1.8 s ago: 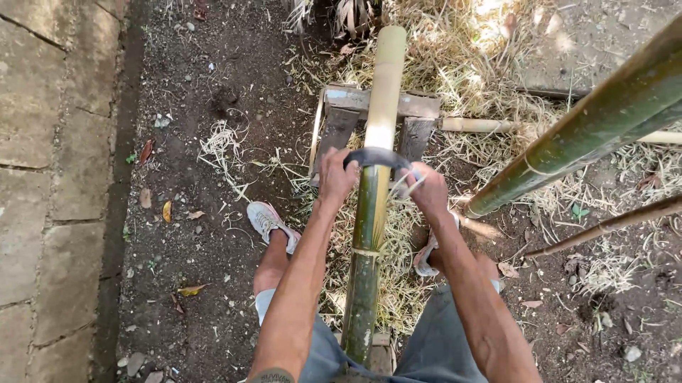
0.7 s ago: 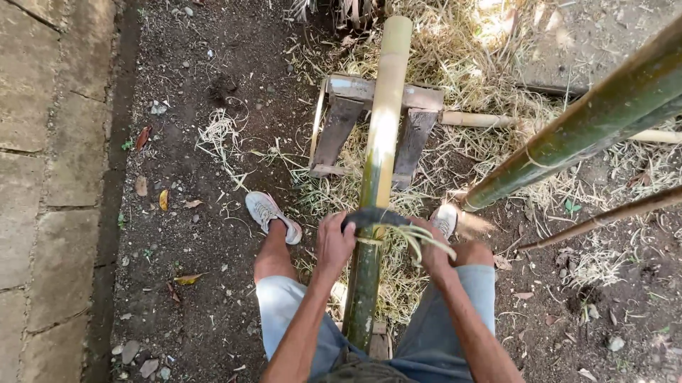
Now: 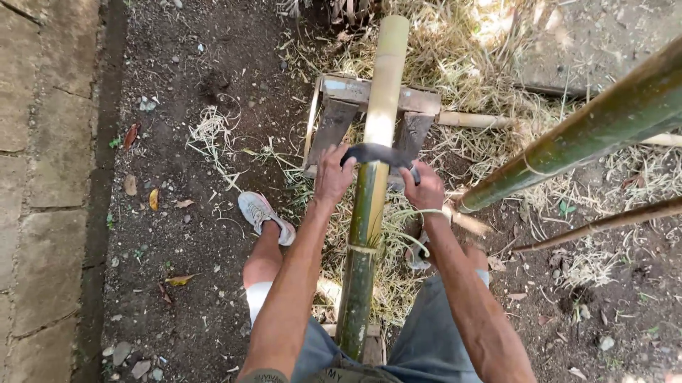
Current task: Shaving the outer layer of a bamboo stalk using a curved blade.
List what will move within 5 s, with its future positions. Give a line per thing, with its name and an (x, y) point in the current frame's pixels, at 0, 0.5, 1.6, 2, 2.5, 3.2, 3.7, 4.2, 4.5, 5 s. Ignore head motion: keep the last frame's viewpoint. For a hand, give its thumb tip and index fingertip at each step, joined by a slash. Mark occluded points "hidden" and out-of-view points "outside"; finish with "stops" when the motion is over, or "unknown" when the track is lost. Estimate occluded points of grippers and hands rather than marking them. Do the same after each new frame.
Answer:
curved dark metal blade: (380, 153) (365, 250) (374, 147) (370, 204) (364, 241) (375, 141) (365, 210) (366, 222) (374, 154) (370, 148)
left hand: (352, 160)/(350, 150) (338, 254)/(338, 242) (349, 155)/(350, 150) (343, 211)/(341, 200) (336, 251)/(331, 239) (349, 149)/(345, 139) (339, 218)/(339, 212) (338, 229)/(339, 224) (346, 164)/(348, 155) (346, 155)/(343, 142)
right hand: (403, 168)/(410, 165) (397, 262)/(400, 255) (400, 161)/(408, 164) (395, 219)/(405, 213) (393, 253)/(403, 252) (401, 153)/(409, 149) (392, 226)/(401, 223) (392, 234)/(399, 234) (401, 164)/(410, 170) (399, 165)/(407, 169)

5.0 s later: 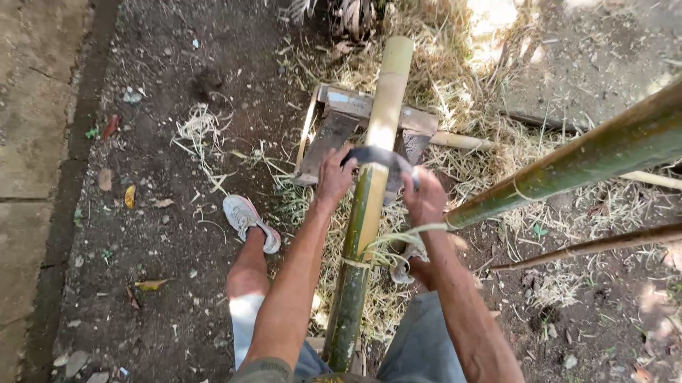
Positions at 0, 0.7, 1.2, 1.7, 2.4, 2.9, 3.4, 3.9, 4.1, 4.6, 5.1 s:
curved dark metal blade: (379, 155) (368, 257) (378, 166) (379, 163) (365, 244) (378, 171) (378, 166) (366, 256) (365, 248) (380, 159) (378, 166)
left hand: (355, 160)/(353, 147) (338, 265)/(336, 246) (349, 173)/(349, 173) (351, 169)/(351, 163) (335, 255)/(330, 248) (348, 180)/(348, 181) (350, 172)/(351, 168) (337, 257)/(338, 252) (336, 261)/(333, 253) (351, 168)/(354, 163) (350, 176)/(349, 165)
right hand: (406, 175)/(413, 179) (397, 271)/(403, 261) (408, 180)/(417, 185) (406, 179)/(414, 180) (395, 262)/(403, 251) (409, 186)/(416, 194) (407, 188)/(415, 191) (400, 276)/(406, 267) (402, 277)/(406, 266) (416, 175)/(418, 176) (412, 183)/(420, 184)

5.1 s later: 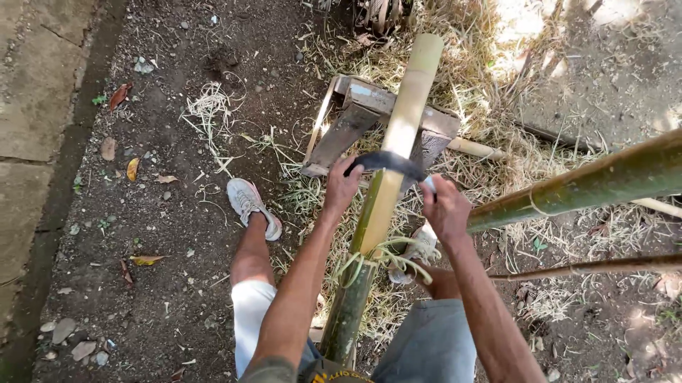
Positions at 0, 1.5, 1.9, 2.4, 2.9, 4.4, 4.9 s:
curved dark metal blade: (389, 161) (395, 148) (373, 215) (368, 237) (397, 142) (358, 250) (355, 248)
partly shaved bamboo stalk: (380, 199) (380, 199) (380, 199) (380, 199) (380, 199) (374, 198) (380, 185)
left hand: (360, 168)/(359, 157) (369, 155)/(370, 146) (345, 218)/(348, 211) (340, 247)/(342, 242) (368, 151)/(374, 145) (375, 225)/(373, 205) (382, 215)/(357, 188)
right hand: (423, 181)/(429, 182) (428, 170)/(432, 163) (404, 245)/(409, 228) (409, 256)/(411, 243) (431, 156)/(433, 150) (388, 263)/(385, 248) (388, 265)/(389, 250)

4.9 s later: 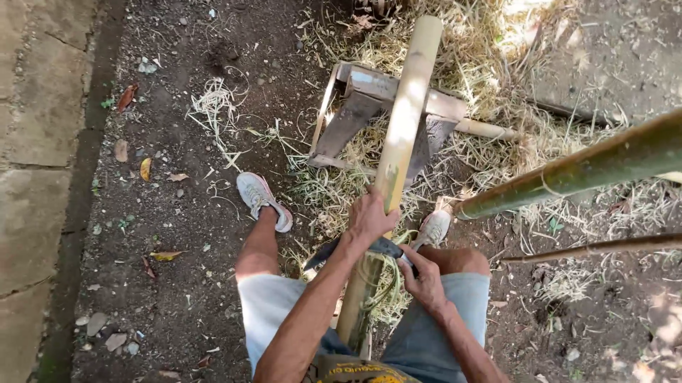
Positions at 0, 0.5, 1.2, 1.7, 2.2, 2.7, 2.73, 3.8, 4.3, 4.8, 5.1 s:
curved dark metal blade: (368, 245) (398, 184) (402, 182) (385, 253) (394, 176) (393, 175) (391, 179) (397, 168) (396, 182) (379, 257) (389, 215)
partly shaved bamboo stalk: (390, 182) (387, 202) stops
left hand: (393, 212)/(368, 186) (369, 183)/(368, 185) (372, 185)/(369, 182) (356, 258)/(351, 251) (365, 178)/(362, 183) (363, 177)/(361, 179) (362, 182)/(360, 183) (378, 176)/(370, 170) (371, 186)/(367, 182) (353, 262)/(348, 256) (360, 220)/(358, 220)
right hand: (400, 261)/(401, 246) (426, 204)/(430, 195) (423, 199)/(429, 192) (407, 271)/(414, 261) (421, 191)/(423, 187) (419, 192)/(421, 190) (417, 196)/(420, 194) (424, 186)/(425, 181) (417, 200)/(420, 203) (400, 274)/(406, 265) (415, 231)/(418, 227)

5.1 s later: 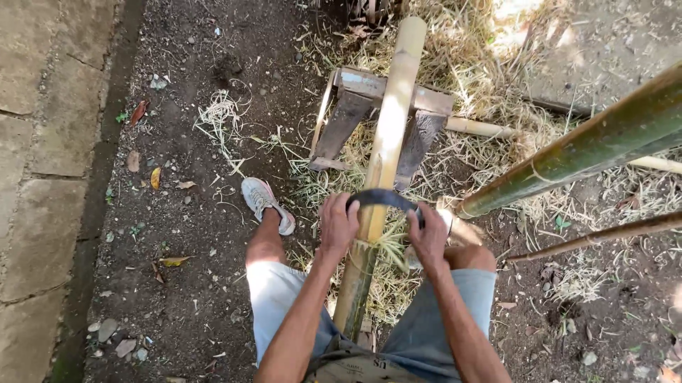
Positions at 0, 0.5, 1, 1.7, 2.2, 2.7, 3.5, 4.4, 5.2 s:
curved dark metal blade: (384, 197) (383, 140) (368, 237) (388, 134) (376, 184) (369, 225) (381, 156) (379, 173) (369, 212)
left hand: (355, 202)/(353, 202) (357, 145)/(357, 145) (342, 239)/(339, 234) (360, 138)/(359, 135) (347, 190)/(349, 189) (343, 230)/(339, 223) (354, 162)/(355, 161) (350, 182)/(352, 183) (343, 221)/(343, 215)
right hand: (411, 213)/(414, 209) (415, 158)/(417, 163) (397, 252)/(401, 245) (414, 150)/(418, 152) (404, 201)/(414, 196) (403, 251)/(410, 238) (410, 170)/(420, 169) (410, 186)/(418, 186) (399, 234)/(407, 224)

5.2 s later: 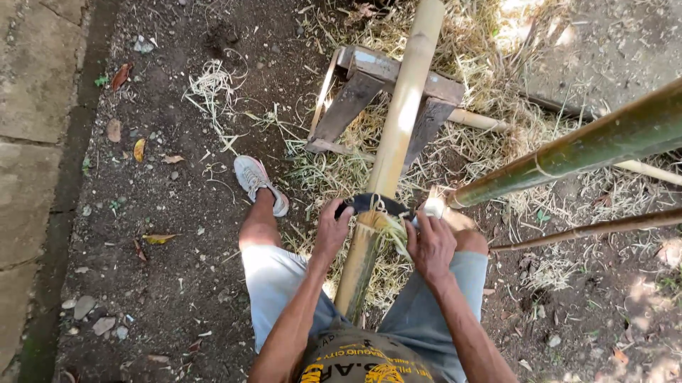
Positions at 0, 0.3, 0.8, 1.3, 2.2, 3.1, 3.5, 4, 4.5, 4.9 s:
curved dark metal blade: (376, 203) (371, 217) (389, 143) (373, 194) (373, 208) (381, 187) (400, 148) (381, 208) (388, 162) (375, 207)
partly shaved bamboo stalk: (390, 162) (390, 162) (390, 162) (390, 162) (390, 162) (401, 147) (387, 171) stops
left hand: (348, 212)/(348, 206) (347, 224)/(345, 219) (364, 156)/(363, 158) (349, 201)/(349, 207) (344, 194)/(339, 180) (382, 170)/(373, 164) (377, 144)/(373, 138) (358, 206)/(354, 200) (364, 164)/(360, 159) (352, 209)/(344, 200)
right hand: (407, 226)/(416, 217) (408, 237)/(415, 228) (415, 154)/(428, 152) (403, 213)/(412, 213) (403, 225)/(409, 216) (414, 200)/(416, 192) (422, 167)/(427, 167) (406, 227)/(408, 220) (416, 182)/(419, 177) (411, 226)/(415, 211)

